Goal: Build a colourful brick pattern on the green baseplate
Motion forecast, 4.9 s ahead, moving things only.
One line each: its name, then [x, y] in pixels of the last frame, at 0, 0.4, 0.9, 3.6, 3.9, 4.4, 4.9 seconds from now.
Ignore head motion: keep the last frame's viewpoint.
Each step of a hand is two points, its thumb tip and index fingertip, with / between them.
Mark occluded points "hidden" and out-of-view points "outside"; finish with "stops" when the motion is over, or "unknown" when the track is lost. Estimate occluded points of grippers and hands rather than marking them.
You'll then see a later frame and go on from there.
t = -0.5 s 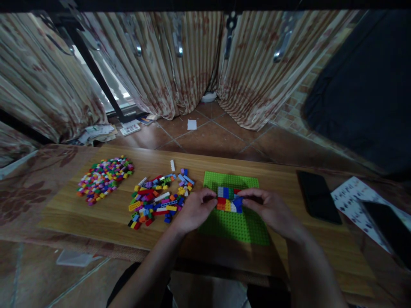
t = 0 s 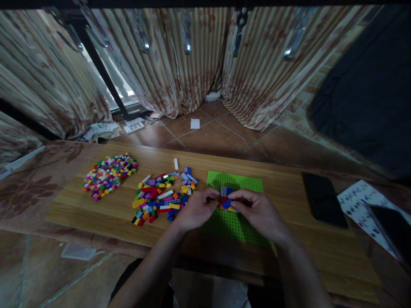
blue toy brick: [227, 204] [229, 207] [228, 214] [192, 200] stops
left hand: [218, 203]/[223, 200] [223, 211]/[224, 202] [221, 211]/[224, 203] [208, 199]/[218, 198] [207, 197]/[218, 197] [204, 196]/[215, 196] [181, 183]/[190, 182]
right hand: [231, 203]/[226, 201] [232, 204]/[228, 205] [229, 209]/[223, 206] [197, 187]/[187, 179] [176, 183]/[172, 181] [174, 185]/[170, 183] unknown

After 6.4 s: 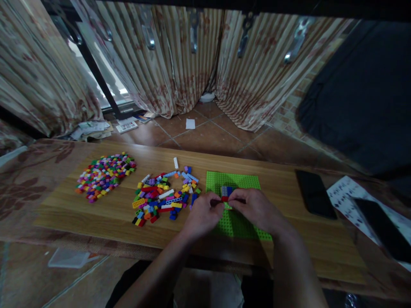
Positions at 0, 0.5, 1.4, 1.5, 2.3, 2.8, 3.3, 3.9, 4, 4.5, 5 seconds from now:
small lime green toy brick: [227, 205] [227, 205] hidden hidden hidden hidden hidden [233, 198] stops
right hand: [231, 202]/[229, 208] [231, 201]/[230, 206] [229, 200]/[232, 204] [229, 199]/[232, 204] [228, 200]/[232, 205] [229, 202]/[232, 206] [229, 202]/[232, 207] [245, 187]/[244, 195] [251, 185]/[250, 191] [249, 188]/[248, 189] [245, 187]/[243, 188]

